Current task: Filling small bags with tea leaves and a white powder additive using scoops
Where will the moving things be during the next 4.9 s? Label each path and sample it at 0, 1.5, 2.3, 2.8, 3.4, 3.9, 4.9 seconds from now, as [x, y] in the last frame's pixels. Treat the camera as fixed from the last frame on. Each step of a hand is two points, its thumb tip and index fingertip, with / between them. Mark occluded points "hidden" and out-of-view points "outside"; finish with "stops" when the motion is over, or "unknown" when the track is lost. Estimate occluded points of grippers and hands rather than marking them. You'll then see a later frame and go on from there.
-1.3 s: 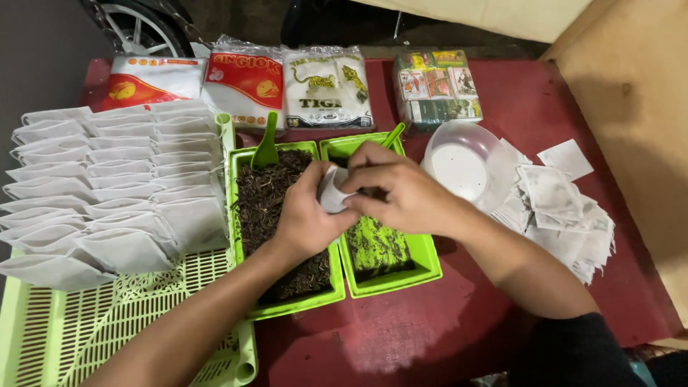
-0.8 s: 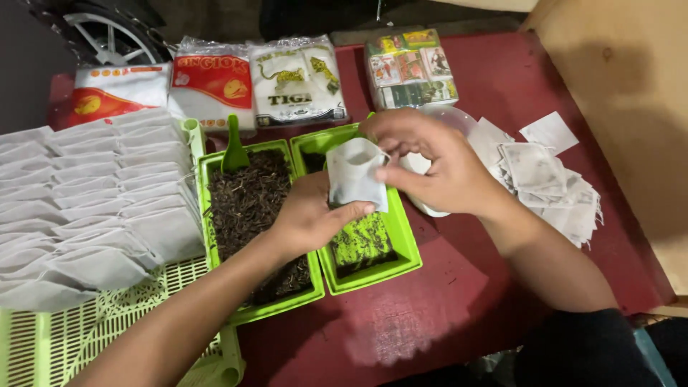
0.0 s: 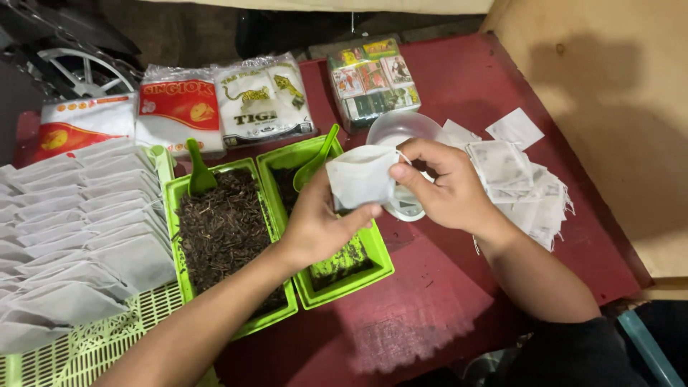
white drawstring tea bag: [362, 178] [383, 165] [407, 150] [405, 153] [431, 138] [427, 121] [422, 118]
left hand: [378, 200]/[365, 167] [377, 186]/[374, 184] [408, 169]/[402, 159] [410, 171]/[403, 159] [426, 169]/[417, 145] [423, 155]/[405, 145] [405, 143]/[395, 122]
right hand: [394, 167]/[393, 169] [418, 173]/[417, 171] [437, 221]/[422, 212] [442, 222]/[422, 216] [439, 149]/[444, 129] [432, 120]/[441, 123] [425, 122]/[423, 120]

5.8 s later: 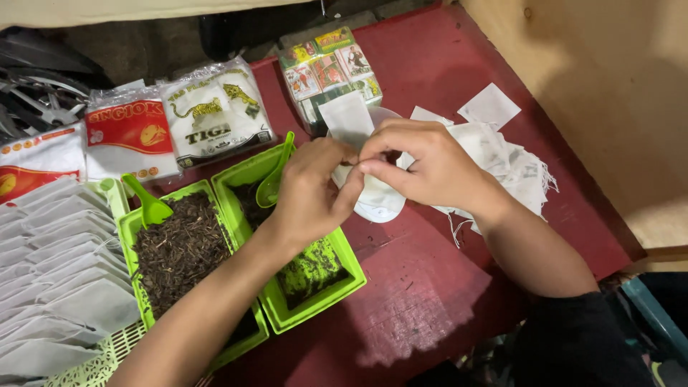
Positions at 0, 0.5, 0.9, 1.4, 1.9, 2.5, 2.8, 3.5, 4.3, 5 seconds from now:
white drawstring tea bag: [346, 117] [346, 117] [346, 117] [349, 124] [341, 130] [154, 243] [118, 294] [113, 301] [52, 337] [90, 339]
left hand: [366, 167]/[362, 164] [350, 171]/[346, 165] [331, 152]/[331, 151] [339, 144]/[341, 129] [352, 143]/[308, 94] [205, 266]/[201, 247] [177, 307]/[162, 281] [159, 317]/[134, 292] [89, 346]/[78, 325] [62, 359]/[60, 331]
right hand: [362, 161]/[361, 164] [349, 164]/[349, 164] [369, 127]/[362, 121] [358, 102]/[354, 88] [355, 120]/[352, 109] [167, 278]/[133, 186] [155, 299]/[162, 280] [134, 311]/[140, 294] [60, 346]/[55, 336] [93, 333]/[76, 328]

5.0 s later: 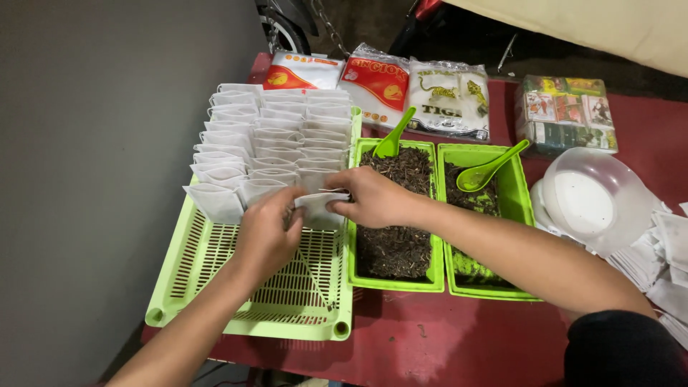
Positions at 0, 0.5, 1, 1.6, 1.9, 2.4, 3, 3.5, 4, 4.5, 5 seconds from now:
left hand: [301, 212]/[307, 192] [301, 207]/[306, 196] [302, 204]/[307, 189] [327, 225]/[332, 213] [331, 234]/[333, 222] [453, 221]/[441, 216] [677, 262]/outside [681, 259]/outside [666, 260]/[672, 252] [656, 261]/[661, 256] outside
right hand: [330, 206]/[317, 197] [325, 205]/[313, 198] [329, 199]/[328, 190] [327, 186]/[328, 182] [338, 194]/[338, 183] [462, 212]/[462, 210] outside outside outside outside outside

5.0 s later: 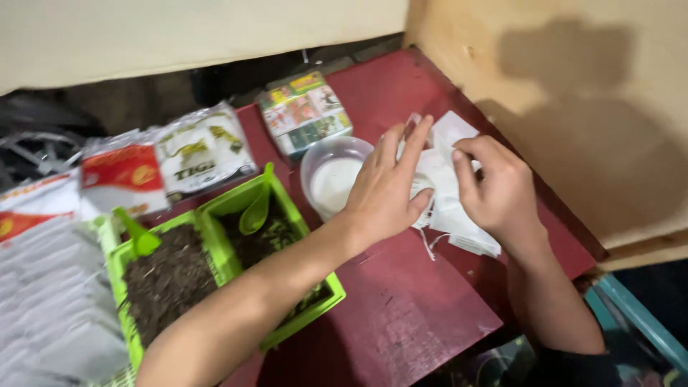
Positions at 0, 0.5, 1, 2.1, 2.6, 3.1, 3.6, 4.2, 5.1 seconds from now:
white drawstring tea bag: hidden [238, 246] [198, 295] [195, 295] [190, 289] [198, 291] [193, 255] [191, 290] [207, 228]
left hand: [428, 192]/[426, 115] [242, 260]/[202, 216] [180, 318]/[145, 288] [203, 294]/[205, 295] [178, 295]/[183, 294] [201, 296]/[201, 292] [206, 298]/[102, 273] [198, 313]/[149, 270] [167, 300]/[142, 274]
right hand: [458, 153]/[452, 151] [267, 243]/[258, 242] [211, 278]/[201, 260] [204, 288]/[198, 281] [224, 286]/[211, 281] [204, 298]/[199, 296] [232, 246]/[222, 247] [223, 274]/[221, 273] [234, 235]/[235, 241]

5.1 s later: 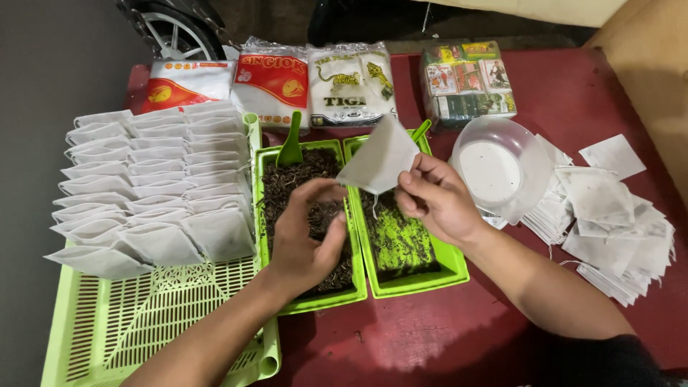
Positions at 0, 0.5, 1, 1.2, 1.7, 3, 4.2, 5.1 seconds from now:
white drawstring tea bag: [380, 158] [372, 207] [329, 207] [312, 211] [286, 221] [298, 210] [292, 221] [285, 208]
green plastic scoop spoon: [420, 131] [420, 131] [420, 131] [420, 131] [420, 131] [387, 164] [297, 169] [297, 169]
left hand: [337, 212]/[331, 178] [348, 226]/[348, 189] [333, 229]/[330, 170] [318, 217]/[309, 178] [306, 221]/[283, 200] [321, 217]/[293, 184] [318, 230]/[296, 189] [306, 210]/[283, 190]
right hand: [404, 174]/[402, 180] [393, 200]/[398, 202] [334, 235]/[344, 215] [333, 241]/[319, 209] [305, 223]/[288, 211] [404, 176]/[403, 162] [328, 232]/[300, 235] [304, 144]/[292, 105]

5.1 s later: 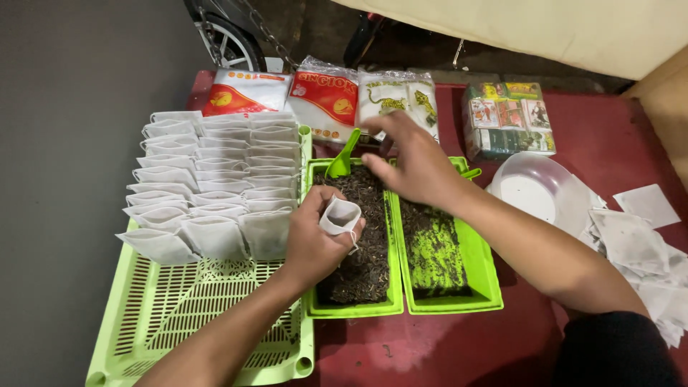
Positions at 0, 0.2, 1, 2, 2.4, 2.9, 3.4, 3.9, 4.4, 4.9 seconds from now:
white drawstring tea bag: [340, 217] [332, 213] [309, 205] [320, 209] [322, 209] [327, 209] stops
green plastic scoop spoon: [344, 157] [344, 157] [358, 209] [368, 210] [377, 165] [365, 176] [373, 173] [370, 175] [384, 169] [385, 168]
left hand: [359, 221]/[340, 200] [351, 215]/[335, 200] [330, 196]/[314, 187] [334, 204]/[324, 193] [337, 207]/[326, 195] [343, 209]/[333, 194] [345, 213]/[335, 197] [344, 214]/[334, 198] [342, 213]/[332, 199] [345, 211]/[326, 198]
right hand: [367, 161]/[361, 124] [349, 149]/[358, 115] [369, 235]/[360, 235] [389, 234]/[377, 225] [393, 182]/[390, 177] [370, 191]/[366, 186] [377, 154]/[374, 155] [373, 153]/[371, 165] [387, 148]/[385, 154] [397, 138]/[393, 146]

